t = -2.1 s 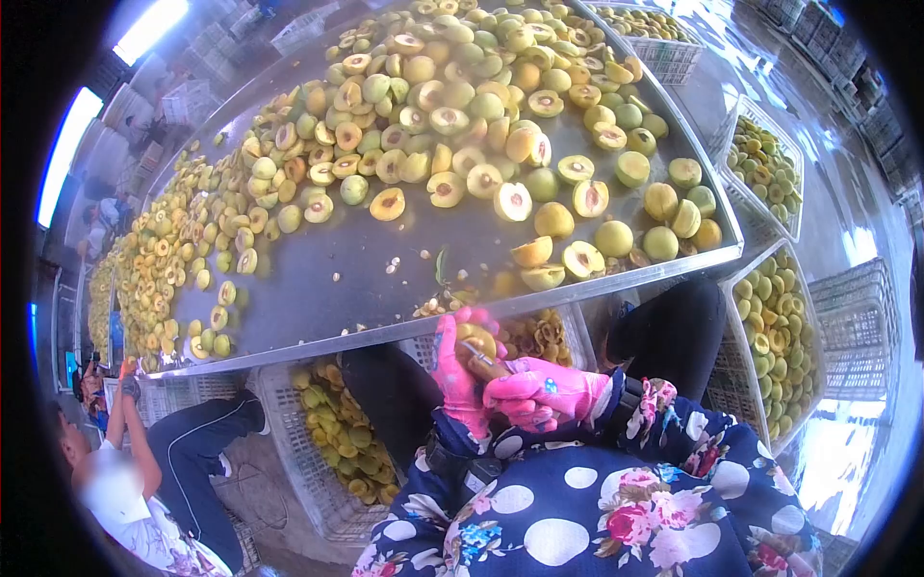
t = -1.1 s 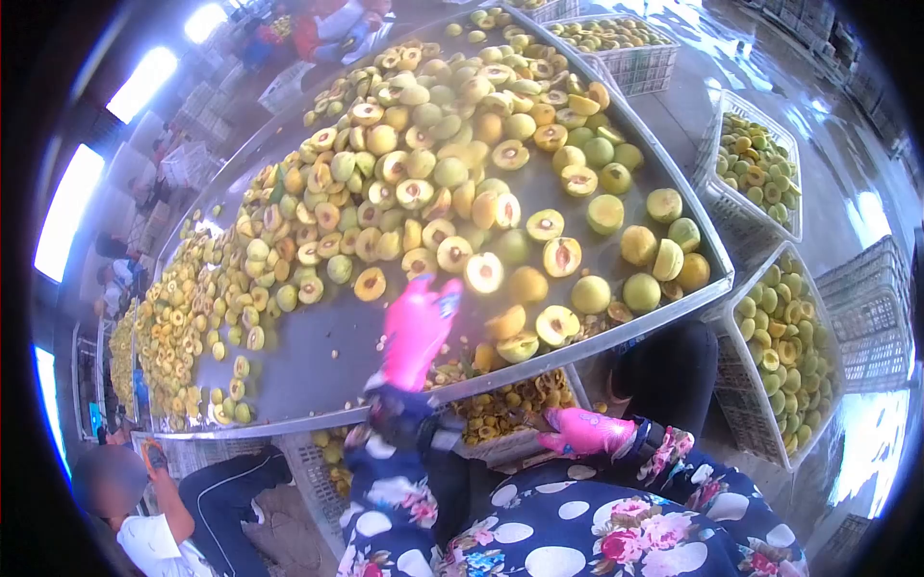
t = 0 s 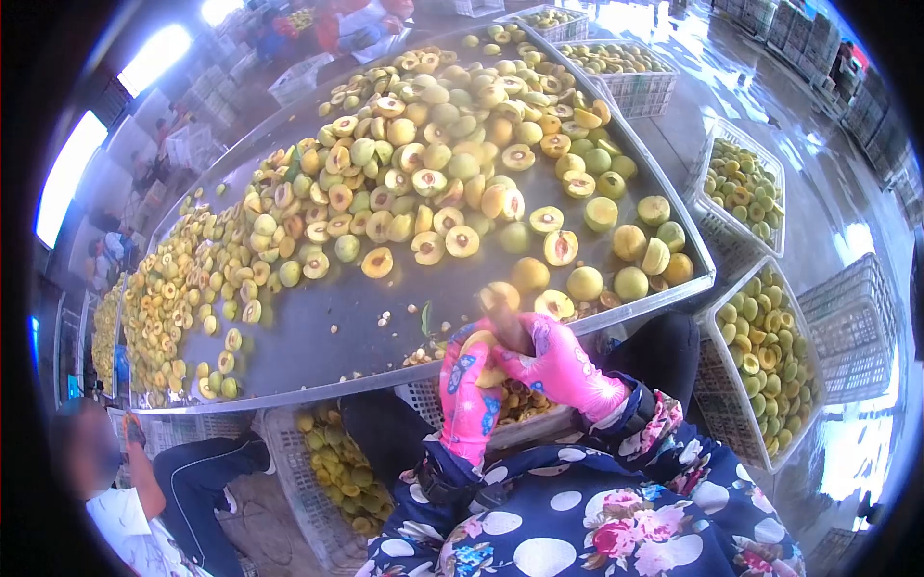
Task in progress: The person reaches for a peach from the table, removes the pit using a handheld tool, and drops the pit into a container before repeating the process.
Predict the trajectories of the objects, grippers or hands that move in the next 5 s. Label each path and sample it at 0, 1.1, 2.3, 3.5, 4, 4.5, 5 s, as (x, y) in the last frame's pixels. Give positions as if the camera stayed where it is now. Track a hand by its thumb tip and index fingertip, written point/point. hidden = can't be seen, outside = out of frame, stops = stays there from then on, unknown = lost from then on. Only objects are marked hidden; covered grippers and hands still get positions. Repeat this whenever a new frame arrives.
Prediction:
wooden-handled pitting tool: (508, 327) (500, 377) (501, 395) (492, 400) (494, 401) (486, 406) (494, 394)
yellow peach half: (485, 358) (471, 369) (488, 372) (482, 384) (485, 385) (479, 381) (434, 381)
left hand: (477, 344)/(481, 326) (437, 346)/(459, 328) (474, 348)/(477, 343) (471, 361)/(479, 354) (475, 363)/(483, 358) (464, 359)/(472, 353) (404, 362)/(414, 350)
right hand: (497, 354)/(511, 339) (504, 405)/(509, 384) (508, 420)/(507, 419) (501, 426)/(494, 427) (508, 428)/(489, 418) (493, 432)/(508, 439) (504, 417)/(515, 430)

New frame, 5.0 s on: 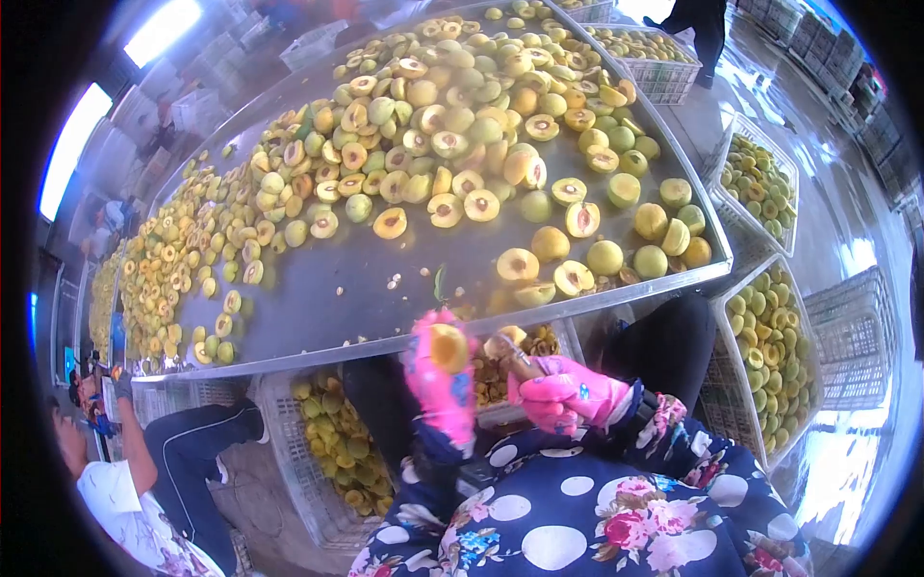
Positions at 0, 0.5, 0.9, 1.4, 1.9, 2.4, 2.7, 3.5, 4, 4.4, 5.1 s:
wooden-handled pitting tool: (518, 362) (523, 384) (537, 373) (533, 303) (534, 336) (511, 356) (509, 366) (521, 389) (536, 384) (529, 384) (549, 342)
yellow peach half: (390, 222) (390, 222) (410, 220) (495, 331) (469, 334) (483, 343) (489, 350) (515, 366) (327, 390) hidden hidden
yellow peach half: (445, 211) (445, 211) (445, 211) (445, 211) (445, 211) (445, 211) (445, 211) (445, 211) (445, 211) (445, 211) (465, 275)
left hand: (418, 326)/(429, 314) (332, 267)/(327, 273) (415, 216)/(406, 215) (497, 326)/(496, 308) (439, 309)/(476, 294) (452, 314)/(493, 301) (467, 316)/(501, 312) (494, 337)/(512, 337) (308, 358)/(318, 358) (425, 206)/(409, 206) (445, 258)/(468, 247)
right hand: (527, 388)/(538, 402) (523, 404)/(535, 404) (539, 391)/(545, 394) (516, 326)/(510, 316) (523, 359)/(518, 353) (517, 378)/(510, 375) (517, 393)/(520, 377) (528, 409)/(560, 431) (536, 400)/(541, 387) (531, 402)/(545, 397) (545, 363)/(543, 360)

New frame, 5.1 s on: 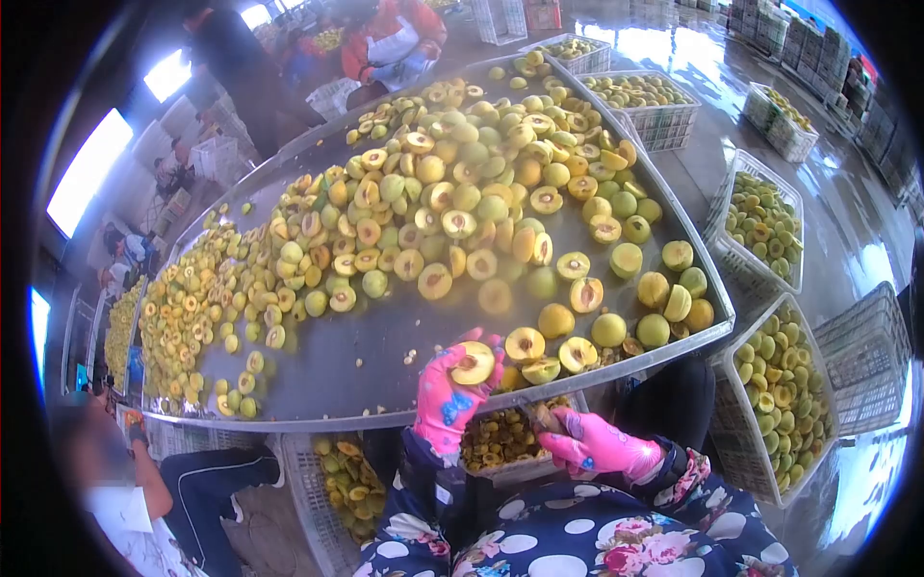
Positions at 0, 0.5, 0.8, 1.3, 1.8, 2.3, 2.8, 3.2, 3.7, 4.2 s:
wooden-handled pitting tool: (550, 420) (524, 428) (524, 429) (530, 436) (509, 453) (494, 462) (532, 447) (563, 444) (561, 439) (539, 442)
yellow peach half: (472, 362) (498, 412) (504, 414) (519, 416) (511, 425) (494, 438) hidden hidden hidden hidden
yellow peach half: (495, 296) (495, 296) (495, 296) (495, 296) (495, 296) (495, 296) (495, 296) (506, 293) (479, 352) (487, 415)
left hand: (454, 345)/(475, 333) (469, 386)/(502, 377) (476, 391)/(503, 383) (502, 391)/(525, 399) (488, 400)/(513, 402) (470, 411)/(501, 416) (351, 402)/(339, 394) (505, 293)/(512, 274) (461, 343)/(476, 336) (470, 407)/(484, 385)
right hand: (545, 441)/(545, 435) (525, 454)/(531, 451) (524, 456)/(531, 452) (534, 456)/(531, 443) (520, 466)/(536, 488) (510, 477)/(512, 496) (529, 470)/(541, 463) (565, 463)/(579, 461) (556, 456)/(558, 457) (539, 465)/(534, 456)

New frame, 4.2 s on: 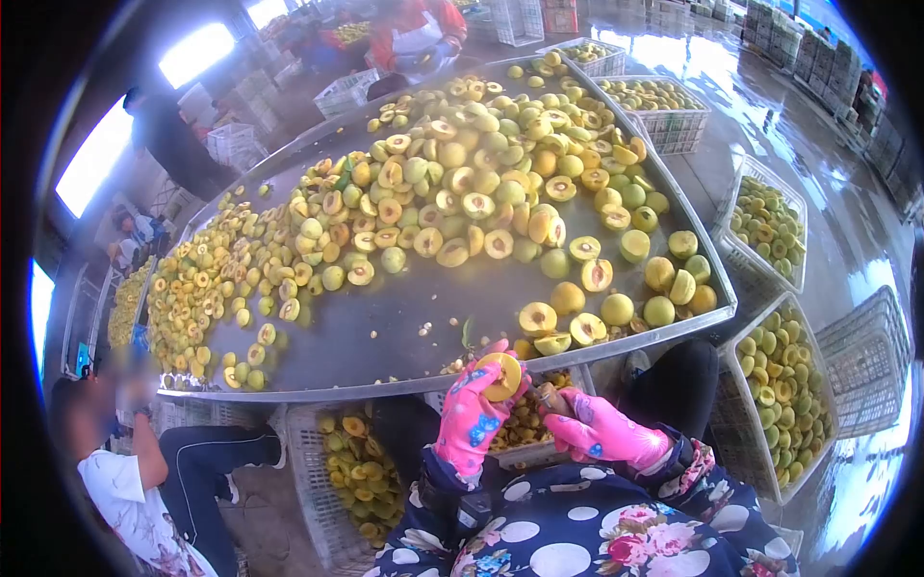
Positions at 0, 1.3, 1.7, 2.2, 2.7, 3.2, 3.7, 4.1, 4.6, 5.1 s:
wooden-handled pitting tool: (552, 401) (544, 408) (542, 411) (532, 408) (522, 405) (520, 409) (529, 422) (525, 432) (553, 434) (580, 422)
yellow peach half: (501, 376) (526, 395) (531, 392) (520, 391) (515, 387) (513, 389) (521, 406) (523, 413) (362, 421) hidden
left hand: (486, 365)/(500, 347) (512, 369)/(526, 364) (523, 367)/(530, 369) (510, 366)/(518, 367) (501, 365)/(511, 363) (508, 368)/(513, 369) (517, 387)/(529, 387) (516, 389)/(531, 391) (347, 395)/(338, 394) (550, 312)/(533, 300)
right hand: (551, 422)/(546, 417) (546, 431)/(551, 421) (544, 433)/(547, 421) (538, 424)/(529, 412) (524, 426)/(526, 414) (524, 433)/(523, 431) (534, 441)/(563, 457) (532, 449)/(553, 466) (557, 451)/(569, 447) (580, 438)/(587, 440)

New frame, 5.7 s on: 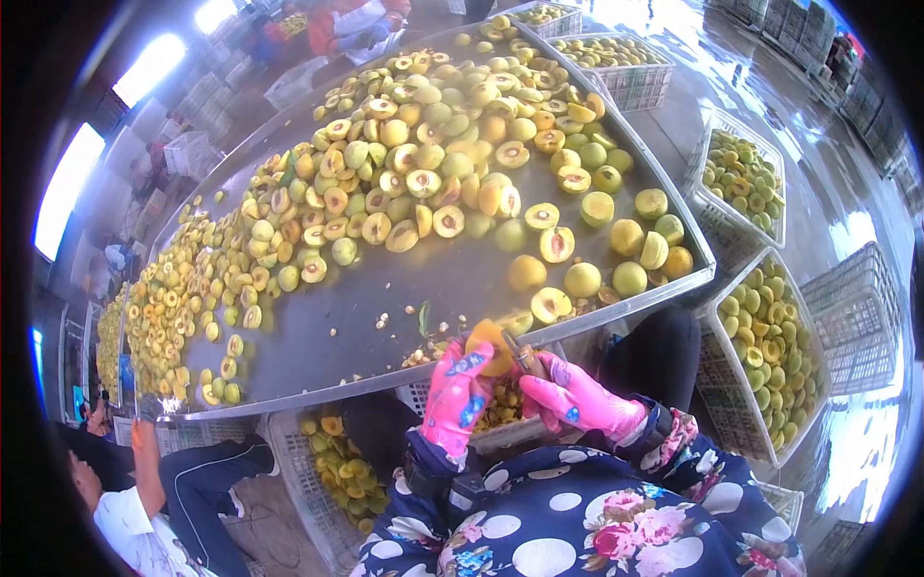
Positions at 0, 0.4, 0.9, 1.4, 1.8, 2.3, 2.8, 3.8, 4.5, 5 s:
wooden-handled pitting tool: (525, 356) (514, 366) (503, 390) (503, 391) (498, 398) (498, 401) (494, 407) (475, 416) (464, 411) (466, 400)
orange-yellow peach half: (489, 349) (467, 380) (465, 388) (480, 393) (484, 390) (484, 388) (483, 392) (470, 400) (458, 394) (459, 386)
left hand: (484, 350)/(485, 329) (472, 374)/(477, 348) (442, 362)/(469, 346) (466, 363)/(472, 354) (472, 361)/(477, 358) (478, 365)/(485, 359) (481, 372)/(488, 366) (462, 376)/(473, 369) (442, 370)/(457, 360) (434, 362)/(457, 346)
right hand: (527, 383)/(520, 380) (506, 391)/(505, 380) (506, 421)/(511, 410) (510, 415)/(513, 401) (503, 421)/(512, 405) (503, 420)/(520, 434) (503, 426)/(518, 439) (483, 433)/(500, 451) (472, 431)/(474, 448) (480, 422)/(481, 442)

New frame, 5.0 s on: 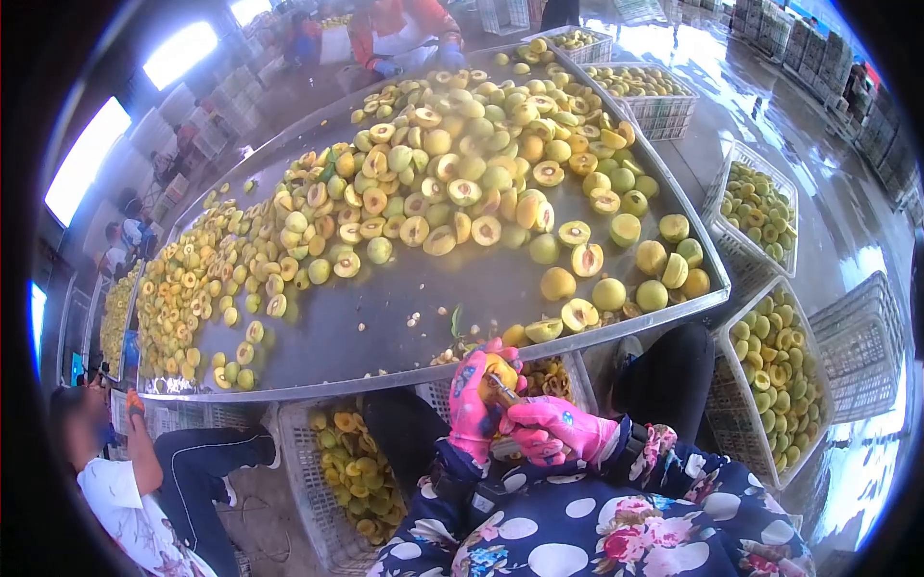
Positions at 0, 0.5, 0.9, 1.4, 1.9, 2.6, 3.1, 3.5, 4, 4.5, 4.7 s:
wooden-handled pitting tool: (502, 392) (495, 398) (504, 403) (521, 392) (543, 421) (561, 402) (551, 367) (536, 369) (527, 385) (526, 386) (526, 394)
orange-yellow peach half: (498, 378) (488, 373) (490, 382) (451, 403) (338, 492) hidden hidden hidden hidden hidden hidden
yellow peach half: (439, 239) (439, 239) (439, 239) (439, 239) (439, 239) (442, 237) (461, 314) (493, 363) (498, 379) stops
peach pit with orange flesh: hidden hidden hidden (525, 338) (470, 294) stops
left hand: (472, 356)/(493, 344) (459, 358)/(476, 347) (467, 363)/(486, 356) (423, 384)/(446, 376) (340, 489)/(332, 499) (455, 237)/(438, 237) (440, 289)/(473, 287) (463, 341)/(493, 324) (466, 354)/(498, 337) (470, 358)/(495, 341) (472, 360)/(496, 344)
right hand: (515, 414)/(513, 434) (502, 418)/(518, 440) (509, 423)/(515, 428) (523, 409)/(536, 397) (544, 435)/(554, 424) (561, 417)/(574, 411) (551, 388)/(548, 383) (530, 397)/(532, 378) (530, 415)/(532, 404) stops

